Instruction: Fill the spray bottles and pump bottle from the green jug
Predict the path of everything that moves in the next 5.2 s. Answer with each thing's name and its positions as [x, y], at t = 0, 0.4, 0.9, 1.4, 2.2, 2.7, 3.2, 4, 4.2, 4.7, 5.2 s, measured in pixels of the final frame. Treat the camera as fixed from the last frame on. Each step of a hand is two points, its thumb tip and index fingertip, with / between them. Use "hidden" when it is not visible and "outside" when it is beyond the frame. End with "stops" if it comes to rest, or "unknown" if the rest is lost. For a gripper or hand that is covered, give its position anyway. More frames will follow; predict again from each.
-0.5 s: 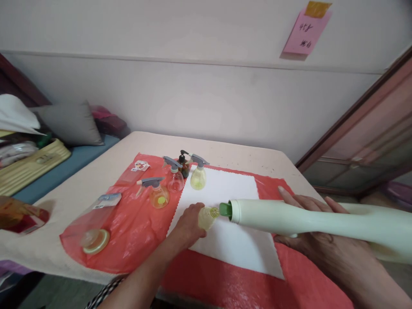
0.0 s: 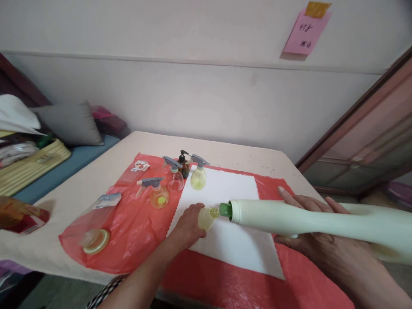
pale green jug: [315, 223] [316, 223] [316, 223] [316, 224] [316, 222] [289, 199] [231, 185] [229, 177] stops
yellow ribbed spray bottle: [206, 218] [206, 218] [206, 218] [207, 219] [206, 217] [198, 205] [195, 204] [190, 202] [195, 204] [206, 215] [213, 221]
grey and green spray head: hidden hidden hidden hidden hidden hidden [273, 212] [272, 207] [269, 203] [273, 206] [340, 170]
left hand: [204, 235]/[203, 206] [203, 235]/[204, 206] [203, 235]/[204, 207] [203, 235]/[204, 208] [206, 234]/[206, 206] [204, 211]/[198, 195] unknown
right hand: [285, 225]/[274, 195] [286, 224]/[277, 193] [284, 225]/[273, 196] [280, 226]/[273, 195] [282, 225]/[275, 193] [279, 201]/[305, 179] [237, 181]/[241, 181] [268, 202]/[272, 204] [267, 202]/[273, 203] [272, 200]/[275, 201] [328, 185]/[346, 191]

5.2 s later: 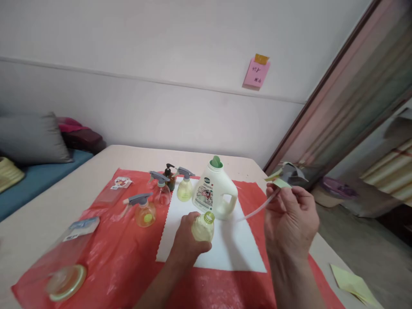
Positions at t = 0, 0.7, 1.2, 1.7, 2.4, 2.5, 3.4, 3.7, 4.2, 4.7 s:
yellow ribbed spray bottle: [203, 229] [202, 228] [201, 227] [200, 226] [209, 232] [210, 232] [211, 237] [230, 268] [232, 256] [278, 218]
grey and green spray head: [286, 175] [220, 204] [218, 203] [216, 203] [224, 207] [221, 203] [216, 202] [230, 218] [224, 216] [279, 190]
right hand: [282, 185]/[293, 188] [214, 220]/[222, 209] [216, 218]/[221, 207] [212, 218]/[218, 207] [208, 211]/[214, 208] [209, 212]/[213, 206] [215, 230]/[205, 200] [236, 233]/[216, 197] [227, 230]/[217, 197] [272, 194]/[277, 179]

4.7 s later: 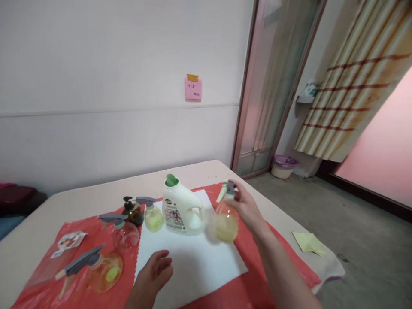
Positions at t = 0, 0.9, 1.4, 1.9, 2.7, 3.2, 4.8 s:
yellow ribbed spray bottle: [226, 222] [202, 197] stops
grey and green spray head: [228, 191] [209, 177] stops
amber clear spray bottle: [106, 271] [106, 271] [120, 260] [131, 250] [184, 264] [205, 293] [145, 255]
grey and pink spray head: [82, 263] [82, 263] [95, 249] [105, 237] [174, 239] [186, 241] [220, 218]
left hand: [174, 260]/[169, 252] [176, 272]/[173, 254] unknown
right hand: [223, 197]/[226, 180] [209, 204]/[225, 192] [172, 221]/[183, 202] [158, 258]/[156, 249] [174, 255]/[174, 241] [194, 243]/[185, 235] [176, 214]/[185, 202]

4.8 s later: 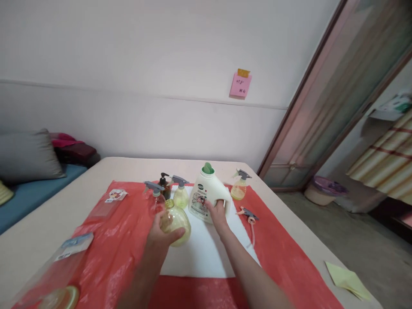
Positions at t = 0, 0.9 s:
pale green jug: [209, 194] [259, 207]
amber clear spray bottle: [174, 224] [191, 231]
left hand: [183, 226]/[170, 211] [198, 245]/[186, 217]
right hand: [206, 199]/[213, 192] [269, 209]/[268, 181]

